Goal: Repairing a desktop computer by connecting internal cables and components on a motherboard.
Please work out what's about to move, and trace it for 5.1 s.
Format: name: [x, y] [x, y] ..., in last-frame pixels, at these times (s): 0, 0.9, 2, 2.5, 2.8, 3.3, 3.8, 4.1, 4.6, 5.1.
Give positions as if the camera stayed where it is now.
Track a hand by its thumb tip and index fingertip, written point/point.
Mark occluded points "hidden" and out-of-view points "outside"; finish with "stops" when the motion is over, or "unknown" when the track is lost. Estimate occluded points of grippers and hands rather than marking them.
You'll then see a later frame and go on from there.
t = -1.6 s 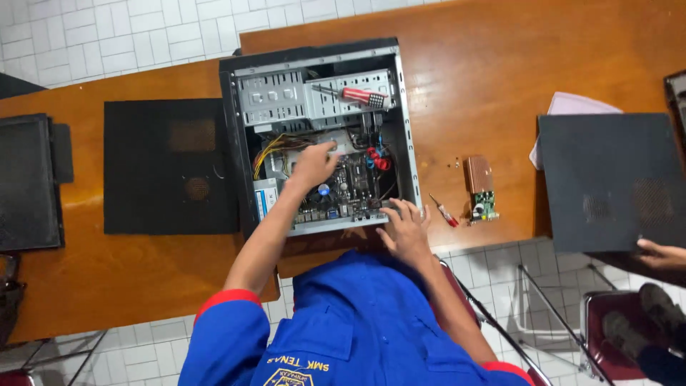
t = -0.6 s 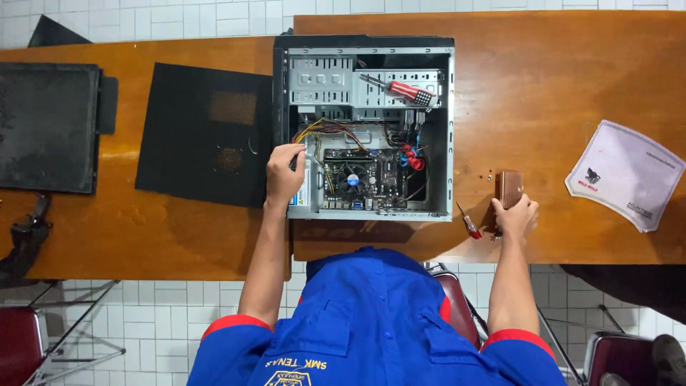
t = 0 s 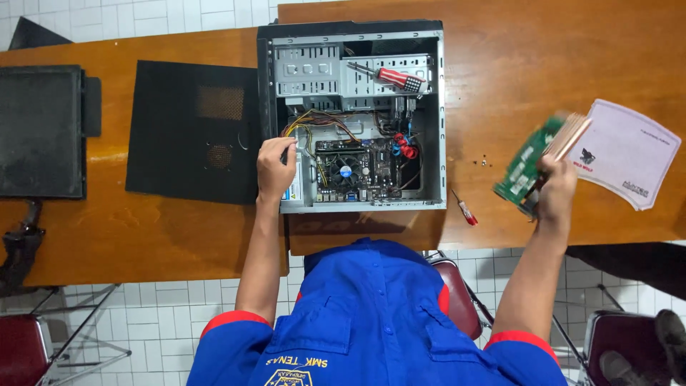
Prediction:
graphics card with copper heatsink: [541, 163] [445, 137] [385, 151] [383, 152] [382, 155] [381, 154] [382, 154] [381, 154] stops
left hand: [293, 145]/[297, 141] [313, 153]/[312, 147] [384, 214]/[386, 197] [384, 214]/[386, 198] [383, 214]/[388, 197] [383, 214]/[388, 200] [384, 213]/[388, 201] [383, 214]/[388, 199] [381, 214]/[387, 200] [380, 215]/[380, 204]
right hand: [545, 161]/[549, 169] [445, 128]/[447, 127] [377, 157]/[385, 161] [377, 160]/[387, 163] [376, 163]/[386, 164] [373, 162]/[384, 165] [375, 164]/[384, 166] [375, 164]/[383, 167] [372, 161]/[384, 164] [369, 161]/[384, 161]

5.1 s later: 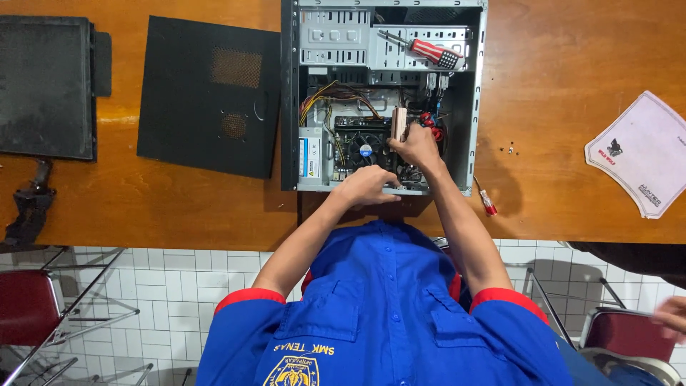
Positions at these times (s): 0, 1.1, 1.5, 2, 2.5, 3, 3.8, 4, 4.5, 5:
right hand: [389, 141]/[405, 142] [388, 141]/[402, 141] [387, 142]/[401, 141] [388, 141]/[403, 139] [394, 151]/[405, 138] [390, 164]/[407, 131] [392, 166]/[398, 112] [393, 164]/[397, 114] [394, 164]/[398, 114] [429, 154]/[430, 145]

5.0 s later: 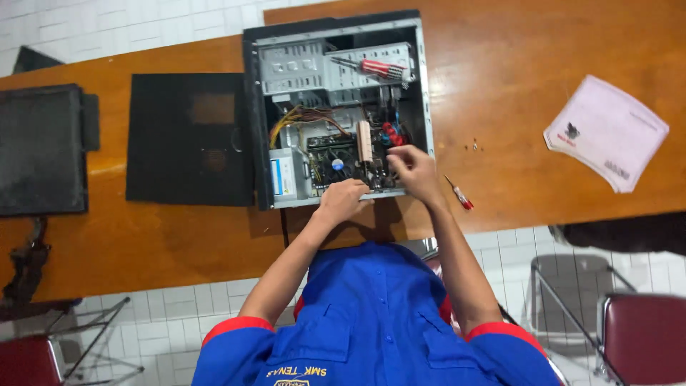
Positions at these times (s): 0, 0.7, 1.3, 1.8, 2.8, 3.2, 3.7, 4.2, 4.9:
small red screwdriver: [459, 194] [458, 194] [460, 191] [458, 196] [458, 196] [458, 196] [458, 196] [452, 199] [475, 169]
small metal screw: hidden [466, 148] [466, 148] [467, 149] [454, 132] [369, 174] [362, 183] [362, 175] [363, 165]
left hand: [370, 202]/[366, 196] [372, 204]/[368, 199] [371, 202]/[368, 194] [372, 205]/[367, 197] [370, 206]/[368, 193] [363, 173]/[368, 173] [364, 181]/[364, 179] [361, 175]/[363, 170] [362, 164]/[366, 165]
right hand: [388, 157]/[388, 149] [466, 196]/[474, 193] [453, 191]/[464, 190] [467, 156]/[471, 152] [457, 133]/[456, 130] [370, 177]/[372, 173] [362, 187]/[364, 181] [430, 205]/[445, 191] [470, 171]/[473, 170]

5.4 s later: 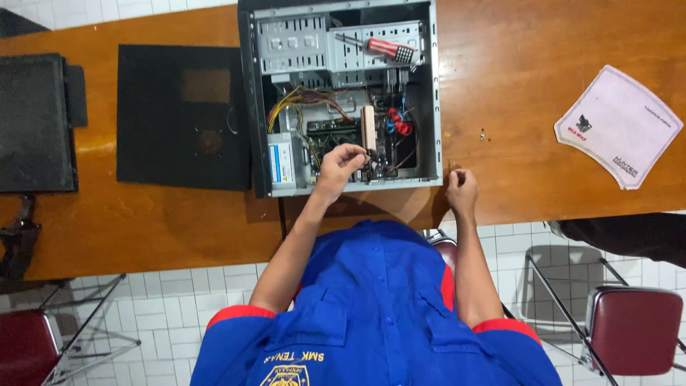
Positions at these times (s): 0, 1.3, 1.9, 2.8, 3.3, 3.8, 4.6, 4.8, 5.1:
large stars-and-stripes screwdriver: [382, 47] [382, 47] [381, 58] [407, 155] [394, 161] [406, 158] [411, 163] [400, 171] [399, 171]
small metal screw: [367, 154] [331, 153] [323, 132] [355, 121] [348, 127] [359, 130] hidden hidden hidden
left hand: [363, 156]/[365, 150] [330, 152]/[334, 154] [319, 132]/[327, 135] [349, 113]/[358, 117] [342, 120]/[351, 122] [354, 128]/[359, 126] [365, 203]/[366, 176] [366, 202]/[370, 184] [367, 200]/[370, 183]
right hand: [453, 171]/[454, 169] [457, 99]/[461, 95] [387, 73]/[399, 58] [417, 170]/[429, 153] [401, 174]/[415, 160] [423, 165]/[429, 156] [419, 165]/[430, 153] [402, 174]/[412, 164] [400, 176]/[409, 166]

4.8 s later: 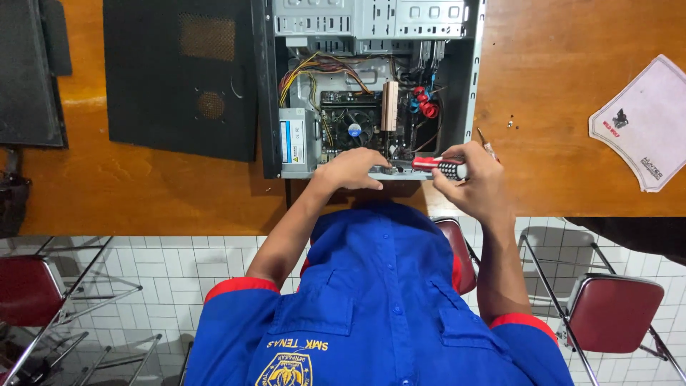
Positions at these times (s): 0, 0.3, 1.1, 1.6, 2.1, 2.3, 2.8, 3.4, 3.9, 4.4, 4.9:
large stars-and-stripes screwdriver: [429, 165] [428, 166] [413, 165] [393, 169] [393, 167] [395, 166] [398, 168] [393, 165] [391, 161] [398, 162] [402, 169]
right hand: [429, 168]/[442, 158] [427, 171]/[439, 161] [415, 178]/[419, 163] [384, 188]/[401, 164] [397, 185]/[383, 166] [404, 181]/[390, 171] [415, 183]/[379, 163] [387, 183]/[398, 167] [395, 185]/[394, 174] [396, 183]/[392, 165] [389, 176]/[409, 160]

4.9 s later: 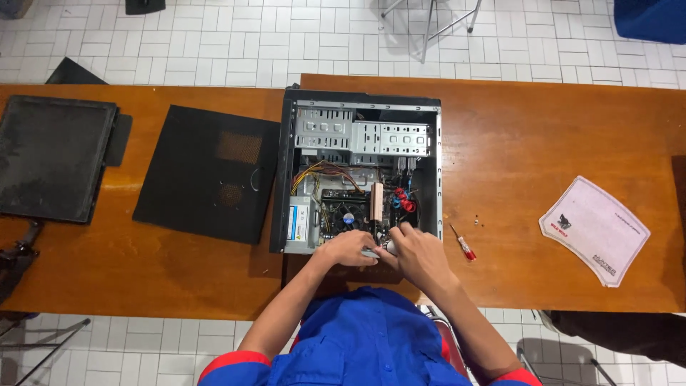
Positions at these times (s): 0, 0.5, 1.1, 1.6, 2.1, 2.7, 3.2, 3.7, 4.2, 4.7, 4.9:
right hand: [379, 252]/[395, 240] [376, 257]/[390, 246] [376, 252]/[394, 244] [383, 255]/[395, 250] [380, 260]/[380, 251] [378, 262]/[381, 251] [380, 270]/[382, 251] [385, 258]/[394, 249] [392, 255]/[388, 248] [384, 257]/[389, 243] [378, 258]/[392, 250]

